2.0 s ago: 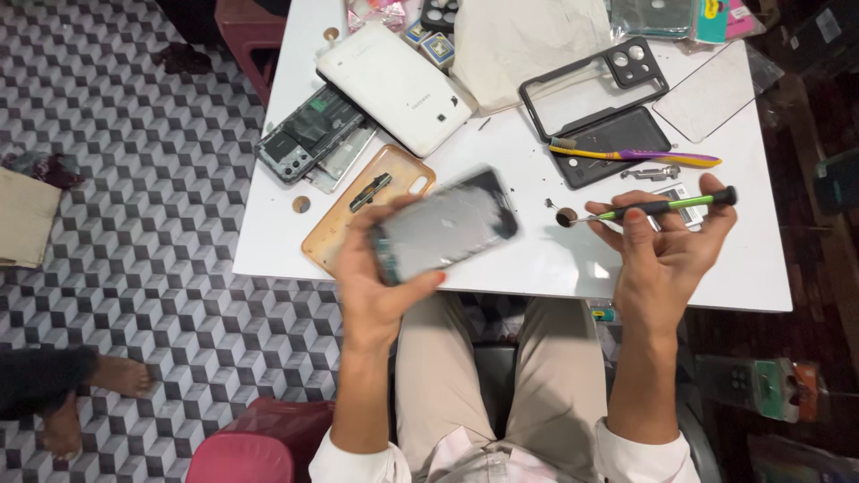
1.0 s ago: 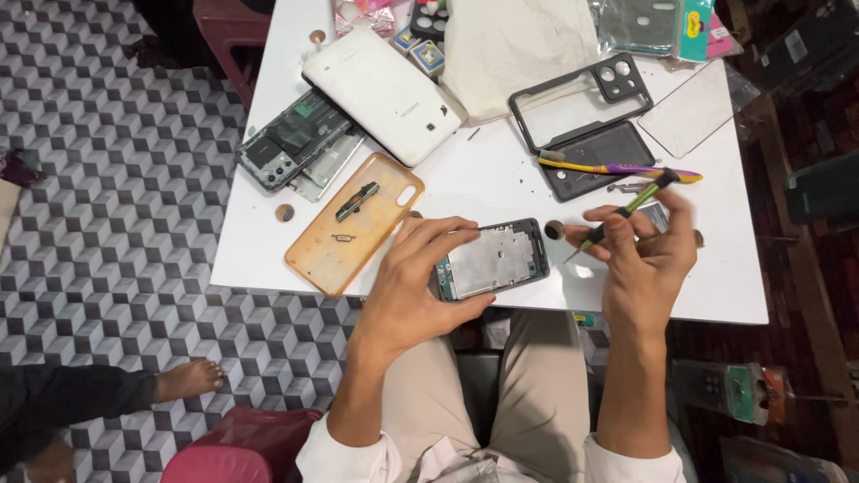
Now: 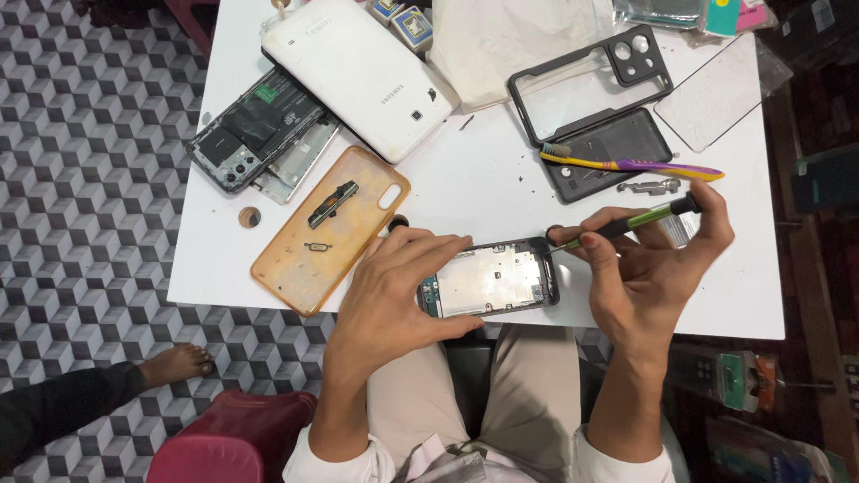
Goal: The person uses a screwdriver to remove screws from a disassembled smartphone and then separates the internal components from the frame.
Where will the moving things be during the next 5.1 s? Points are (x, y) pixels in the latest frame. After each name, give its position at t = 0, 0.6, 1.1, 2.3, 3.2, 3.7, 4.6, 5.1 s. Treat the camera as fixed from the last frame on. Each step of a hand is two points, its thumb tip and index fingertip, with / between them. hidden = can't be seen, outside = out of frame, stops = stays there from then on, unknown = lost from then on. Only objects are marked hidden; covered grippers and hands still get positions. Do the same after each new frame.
black and bright green screwdriver: (628, 223) (658, 238) (639, 261) (585, 277) (598, 265) (595, 278) (700, 269) (712, 153)
right hand: (591, 224)/(683, 189) (620, 233)/(724, 207) (588, 260)/(675, 232) (544, 290)/(610, 245) (583, 281)/(626, 233) (562, 287)/(606, 238) (636, 260)/(758, 228) (708, 161)/(716, 137)

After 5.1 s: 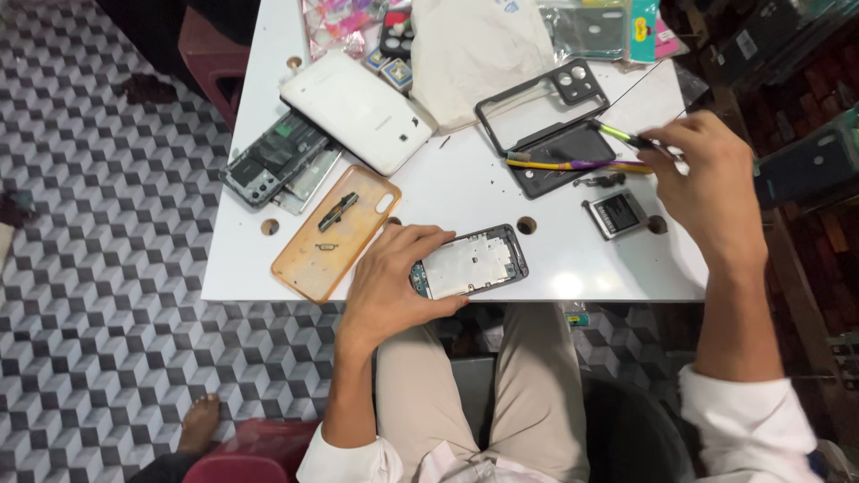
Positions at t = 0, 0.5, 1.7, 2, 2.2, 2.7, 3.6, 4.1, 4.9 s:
black and bright green screwdriver: (634, 140) (575, 147) hidden hidden (602, 154) stops
pale green and white screwdriver: hidden hidden (387, 29) outside (571, 53) (695, 59) (596, 241) (583, 241) (553, 240)
left hand: (456, 301)/(449, 236) (456, 298)/(450, 242) (470, 298)/(451, 234) (472, 291)/(455, 230) (467, 289)/(449, 229) (473, 300)/(455, 237) stops
right hand: (644, 153)/(646, 134) (598, 154)/(593, 136) (408, 23)/(387, 8) outside (562, 54)/(555, 40) (666, 94)/outside (566, 250)/(621, 210) (555, 245)/(610, 214) (532, 256)/(560, 212)

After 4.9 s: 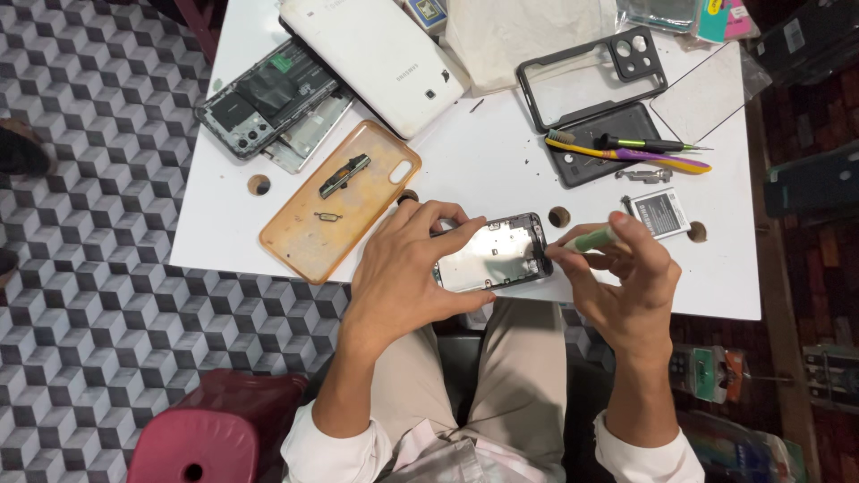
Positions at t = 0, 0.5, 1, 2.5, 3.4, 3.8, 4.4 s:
pale green and white screwdriver: (591, 240) (597, 239) (597, 230) (582, 231) (590, 240) (609, 235) (643, 253)
right hand: (556, 251)/(614, 213) (549, 254)/(620, 214) (565, 245)/(615, 197) (559, 250)/(606, 205) (565, 256)/(619, 207) (588, 248)/(637, 204) (611, 245)/(694, 246)

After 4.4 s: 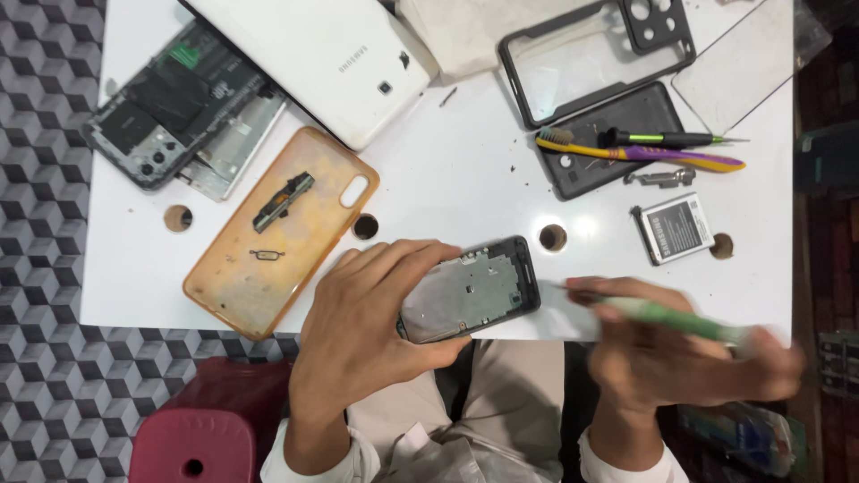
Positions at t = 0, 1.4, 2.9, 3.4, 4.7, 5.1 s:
disassembled black smartphone with silver inner plate: (467, 291) (464, 319) (453, 323) (457, 327) (458, 334) (458, 316)
pale green and white screwdriver: (658, 314) (645, 359) (606, 331) (620, 325) (605, 341) (580, 310)
left hand: (458, 341)/(450, 252) (460, 365)/(463, 274) (451, 370)/(443, 279) (453, 380)/(449, 285) (460, 380)/(449, 294) (455, 367)/(448, 276)
right hand: (616, 289)/(730, 323) (582, 301)/(686, 307) (545, 292)/(632, 257) (564, 305)/(631, 238) (544, 305)/(612, 271) (548, 300)/(581, 264)

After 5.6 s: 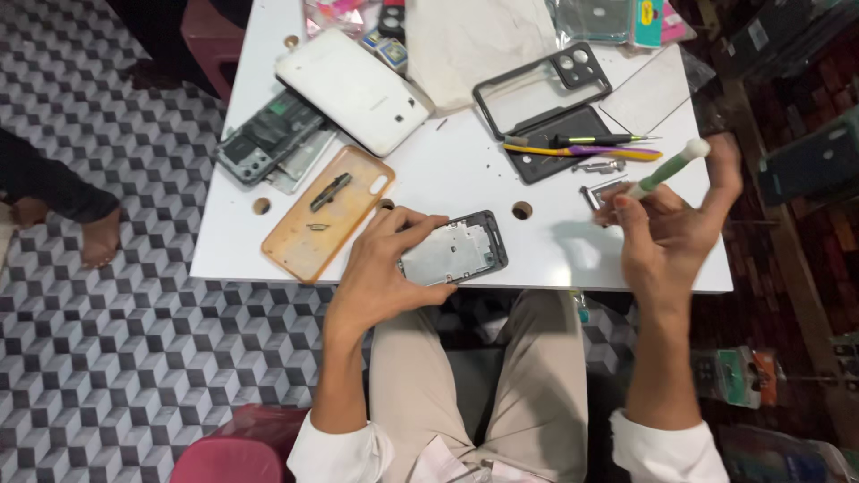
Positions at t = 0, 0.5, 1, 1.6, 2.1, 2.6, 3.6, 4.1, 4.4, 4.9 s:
disassembled black smartphone with silver inner plate: (450, 251) (448, 245) (450, 244) (452, 248) (455, 248) (457, 249) (404, 221) stops
black and bright green screwdriver: (600, 140) (600, 140) (583, 132) (582, 176) (576, 216) (592, 222) (584, 225) (581, 226) stops
pale green and white screwdriver: (658, 174) (613, 174) (598, 176) stops
left hand: (444, 288)/(444, 220) (447, 285)/(442, 215) (449, 286)/(442, 216) (451, 289)/(443, 219) (452, 291)/(448, 220) (454, 284)/(449, 229) (360, 215)/(420, 218) (358, 220)/(419, 219) (357, 218)/(419, 220) (365, 221)/(422, 220)
right hand: (620, 190)/(697, 157) (636, 187)/(631, 164) (621, 147)/(594, 119) (574, 199)/(601, 148) (554, 230)/(613, 172) (564, 219)/(628, 195) (558, 222)/(617, 199) (555, 227)/(613, 203) stops

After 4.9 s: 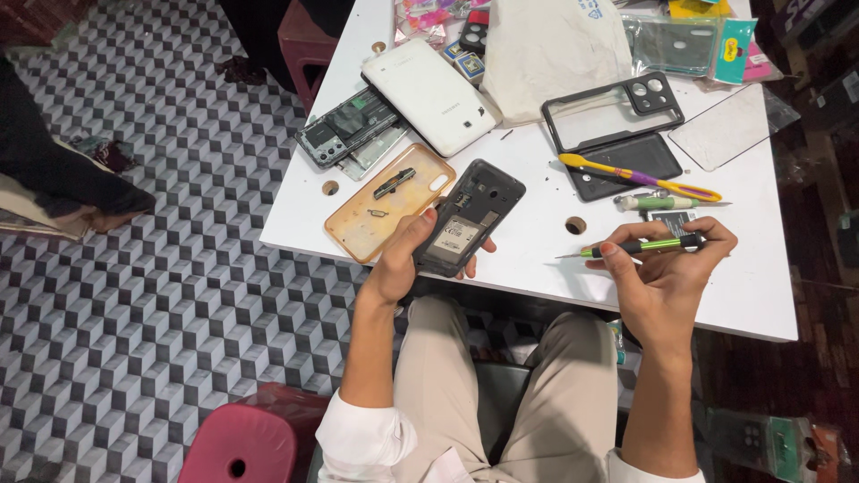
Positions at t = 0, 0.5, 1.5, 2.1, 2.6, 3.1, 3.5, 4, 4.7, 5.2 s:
disassembled black smartphone with silver inner plate: (470, 219) (491, 232) (515, 239) (508, 250) (511, 247) (512, 243) (517, 243) (517, 253) (525, 238) (531, 240)
black and bright green screwdriver: (636, 247) (645, 249) (656, 229) (645, 254) (624, 263) (595, 290) (581, 293) (631, 273) (572, 276) (616, 282)
left hand: (430, 208)/(481, 218) (494, 277)/(493, 214) (522, 273)/(502, 191) (485, 300)/(482, 201) (491, 298)/(486, 210) (496, 289)/(489, 215) (501, 289)/(492, 220) (493, 293)/(498, 225) (510, 291)/(495, 216) (518, 300)/(517, 198)
right hand: (610, 245)/(674, 232) (617, 244)/(684, 235) (619, 235)/(708, 200) (627, 243)/(683, 253) (601, 258)/(629, 257) (576, 297)/(590, 284) (565, 306)/(581, 296) (603, 275)/(604, 263) (567, 305)/(566, 282) (619, 282)/(611, 263)

